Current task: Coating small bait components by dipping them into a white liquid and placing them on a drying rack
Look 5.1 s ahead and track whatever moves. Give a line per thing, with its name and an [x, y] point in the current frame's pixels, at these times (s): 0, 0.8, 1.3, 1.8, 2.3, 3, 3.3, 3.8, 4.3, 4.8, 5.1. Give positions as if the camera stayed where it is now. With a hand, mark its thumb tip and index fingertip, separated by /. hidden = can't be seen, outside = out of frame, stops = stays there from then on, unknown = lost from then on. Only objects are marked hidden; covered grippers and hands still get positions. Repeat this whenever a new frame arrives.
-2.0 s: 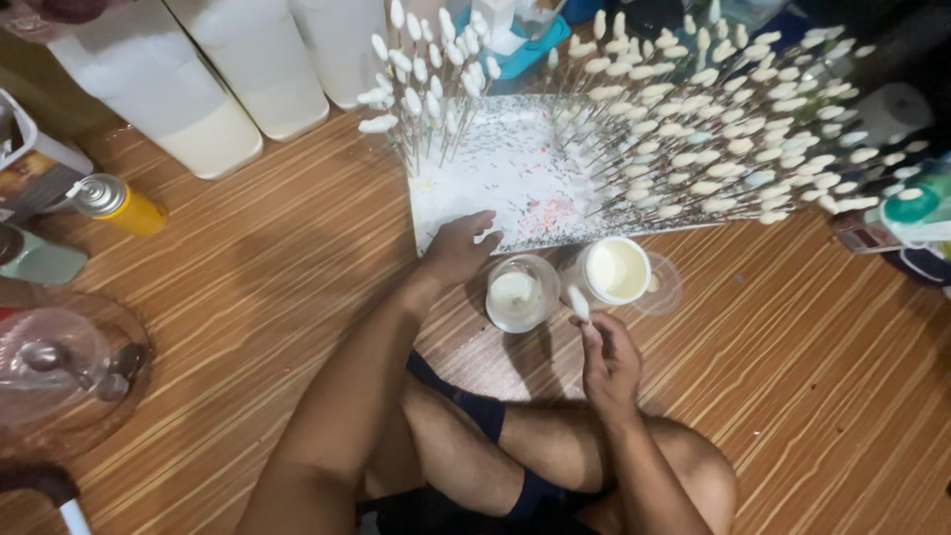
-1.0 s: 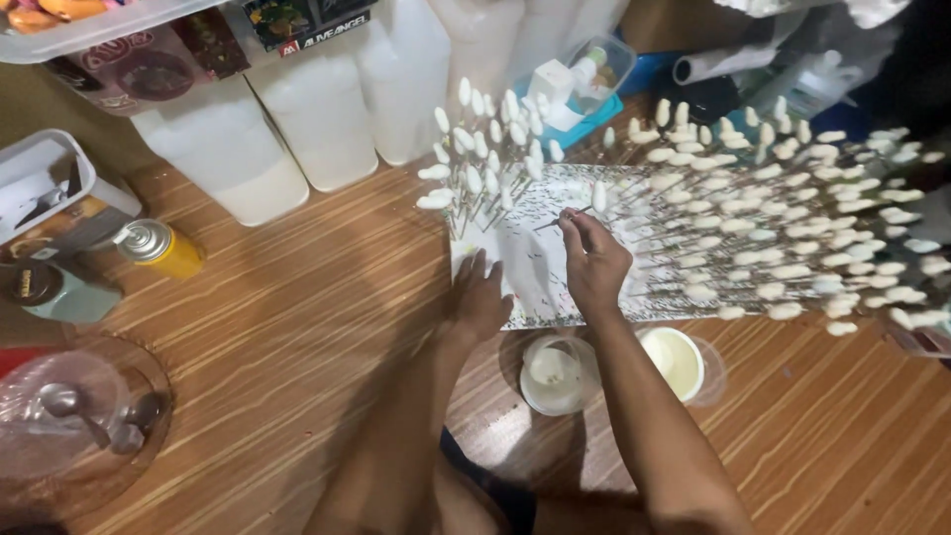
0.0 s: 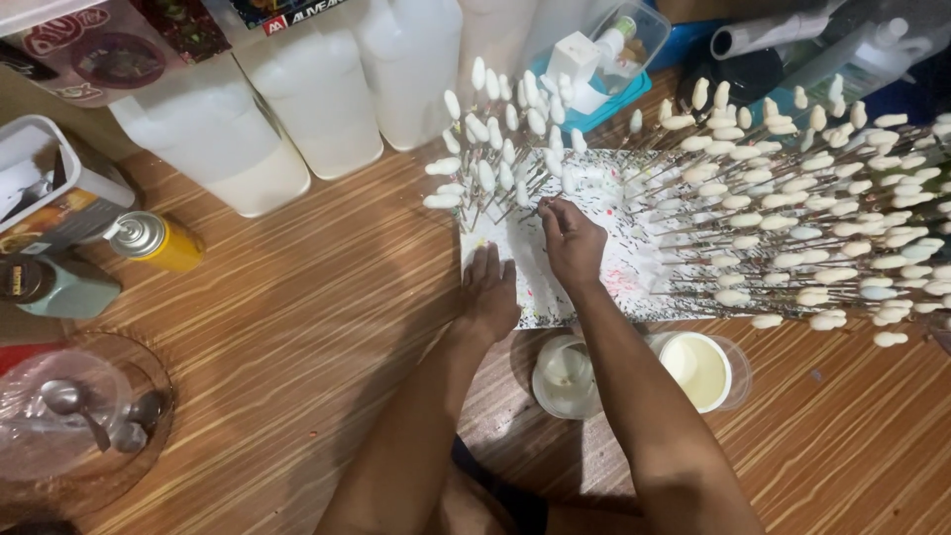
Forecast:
wooden skewer with white bait tip: hidden hidden hidden [719, 167] [741, 162] [813, 404] [791, 408] [806, 432] [728, 395] [721, 387] [717, 386]
left hand: [515, 305]/[507, 264] [518, 304]/[507, 263] [526, 307]/[520, 264] [526, 312]/[523, 267] [527, 308]/[522, 265] [651, 406]/[662, 378] [634, 396]/[640, 373] [653, 408]/[663, 380] [656, 435]/[667, 400] stops
right hand: [545, 212]/[544, 202] [542, 213]/[540, 205] [626, 201]/[630, 183] [694, 183]/[705, 165] [716, 167]/[742, 156] [659, 391]/[679, 376] [734, 416]/[739, 394] [793, 424]/[783, 411] [716, 388]/[709, 394] stops

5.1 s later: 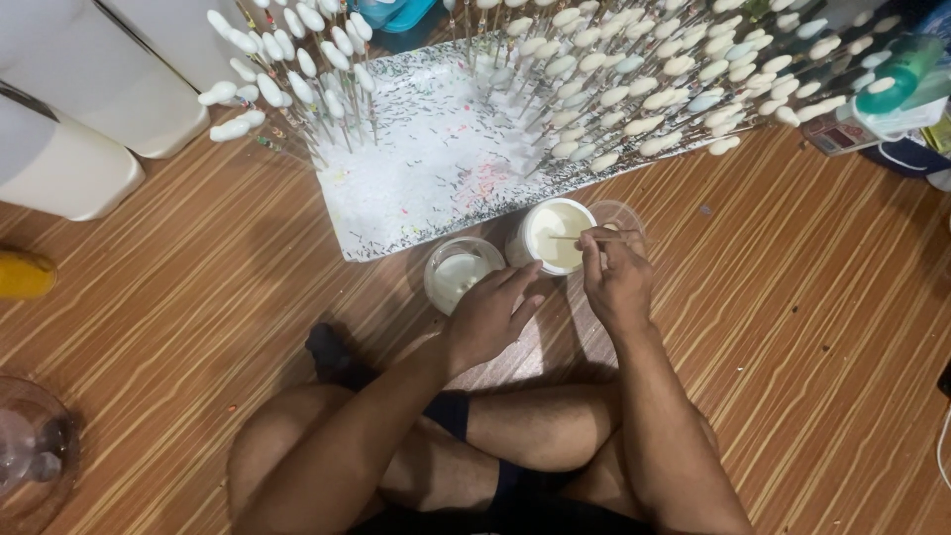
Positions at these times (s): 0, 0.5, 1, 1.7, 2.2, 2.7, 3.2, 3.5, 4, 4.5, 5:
wooden skewer with white bait tip: [591, 241] [606, 250] [590, 237] [606, 273] [600, 311] [593, 267] stops
left hand: [536, 302]/[540, 267] [559, 291]/[564, 276] [550, 294]/[557, 281] [562, 254]/[571, 257] [585, 278]/[588, 277] [579, 283]/[580, 271] [582, 284]/[585, 255] [585, 285]/[582, 250] [587, 289]/[585, 258] [590, 288]/[592, 259] [509, 276]/[504, 242]
right hand: [589, 239]/[584, 249] [611, 251]/[600, 257] [581, 238]/[579, 246] [600, 268]/[596, 264] [613, 305]/[613, 282] [602, 287]/[593, 268] [599, 294]/[590, 270] [598, 292]/[590, 272] [599, 289]/[594, 270] [603, 291]/[601, 272] [599, 290]/[593, 271]

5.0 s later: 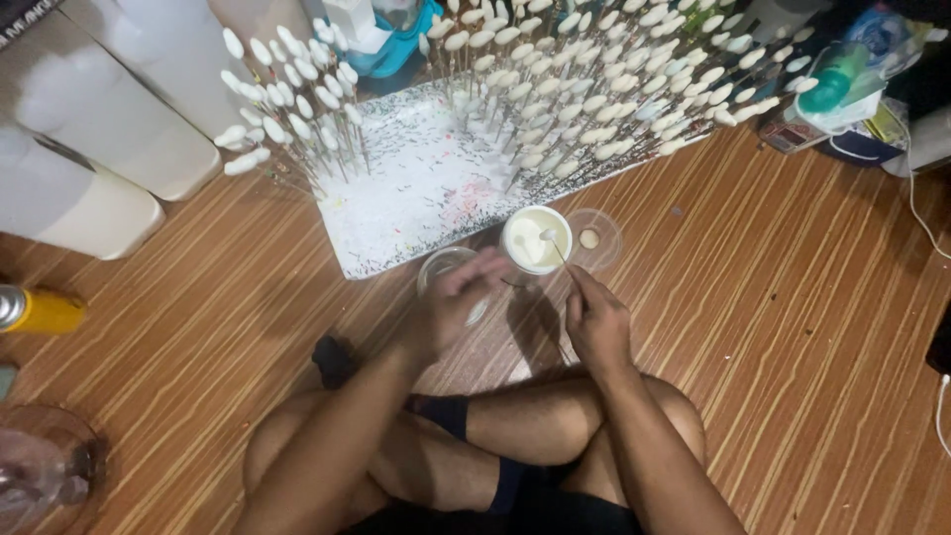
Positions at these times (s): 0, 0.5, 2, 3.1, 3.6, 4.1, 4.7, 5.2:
wooden skewer with white bait tip: [568, 269] [568, 269] [614, 313] [483, 298] [483, 296] [499, 308] [509, 299] [500, 300]
left hand: [486, 278]/[482, 249] [403, 240]/[396, 216] [405, 237]/[398, 212] [420, 250]/[403, 222] [418, 250]/[397, 223] [410, 247]/[392, 222] stops
right hand: [577, 291]/[569, 273] [576, 288]/[571, 270] [596, 309]/[599, 303] [491, 304]/[483, 299] [492, 301]/[488, 298] [504, 316]/[496, 307] [519, 310]/[511, 304] [509, 310]/[501, 302]

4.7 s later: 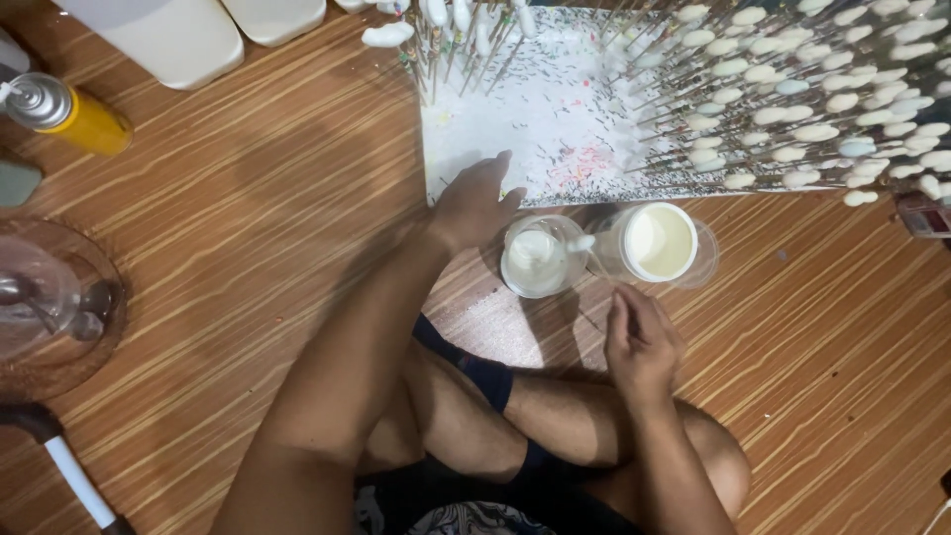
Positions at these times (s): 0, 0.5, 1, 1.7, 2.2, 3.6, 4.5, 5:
wooden skewer with white bait tip: [612, 282] [599, 279] [614, 282] [609, 285] [596, 291] [622, 304] [659, 301] [639, 21]
left hand: [518, 191]/[504, 153] [520, 189]/[503, 156] [525, 190]/[510, 157] [524, 191]/[509, 158] [525, 190]/[510, 158] [523, 180]/[514, 145] [521, 175]/[512, 138] [522, 155]/[518, 115]
right hand: [618, 297]/[613, 288] [604, 292]/[598, 281] [619, 299]/[615, 284] [613, 300]/[609, 287] [596, 298]/[594, 286] [612, 307]/[613, 294] [633, 299]/[636, 293] [629, 27]/[640, 15]

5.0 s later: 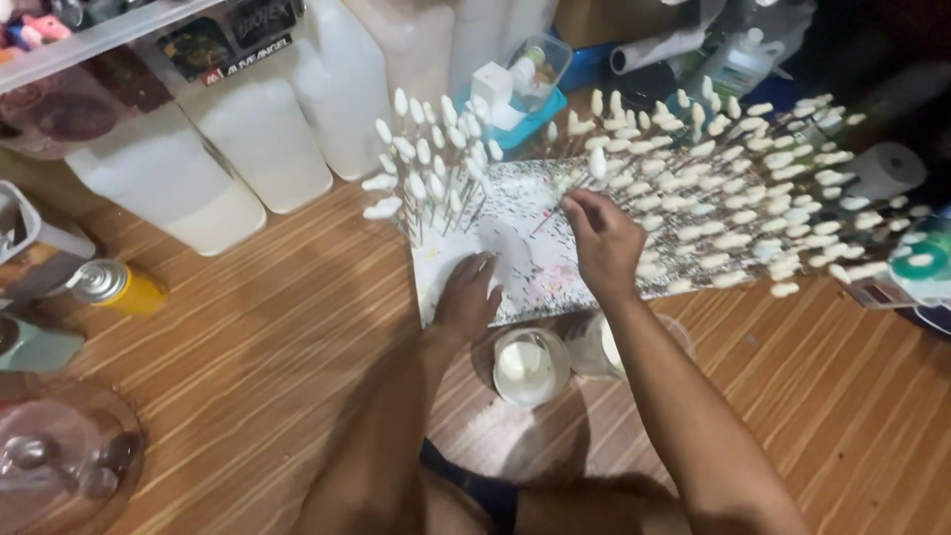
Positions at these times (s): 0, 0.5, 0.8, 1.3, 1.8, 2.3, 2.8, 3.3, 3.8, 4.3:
wooden skewer with white bait tip: [569, 198] [531, 139] [525, 132] [516, 130] [505, 127] [503, 128] [500, 129] [505, 133] [498, 140] [498, 140]
left hand: [499, 291]/[492, 259] [495, 278]/[494, 254] [488, 273]/[489, 253] stops
right hand: [562, 202]/[569, 193] [521, 146]/[526, 138] [517, 138]/[522, 131] [506, 137]/[510, 131] [498, 136]/[500, 130] [496, 138]/[497, 133] [494, 139]/[496, 135] [498, 145]/[506, 135] [532, 164]/[544, 156] [546, 164]/[549, 164]

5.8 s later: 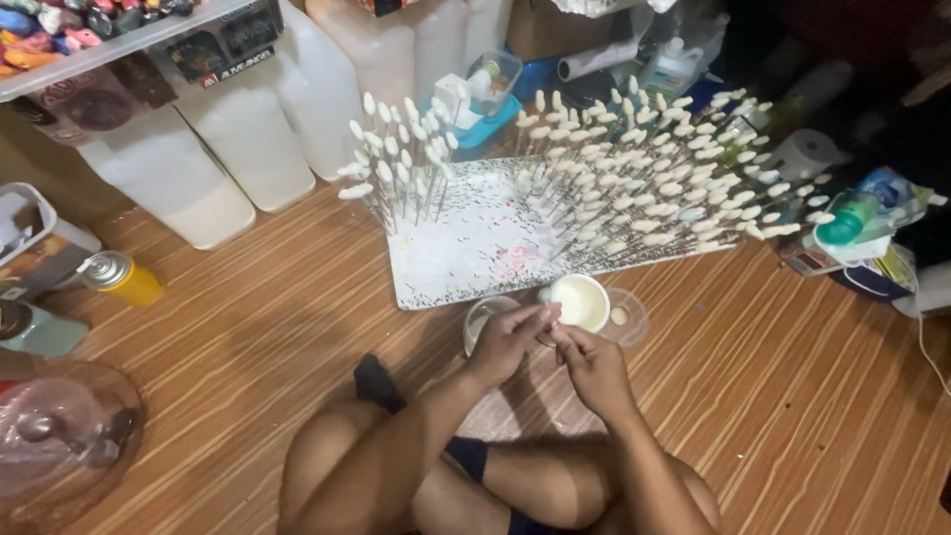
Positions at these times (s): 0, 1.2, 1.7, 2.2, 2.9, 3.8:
wooden skewer with small pale bait tip: [559, 325] [620, 311] [617, 310] [617, 309] [631, 313] [624, 332]
left hand: [549, 315]/[560, 311] [569, 341]/[580, 347] [569, 341]/[584, 345] [573, 344]/[588, 348] [581, 342]/[594, 347] [619, 342]/[625, 335]
right hand: [559, 341]/[548, 337] [615, 318]/[610, 317] [609, 317]/[606, 317] [615, 314]/[609, 315] [630, 322]/[622, 320] [628, 356]/[621, 338]

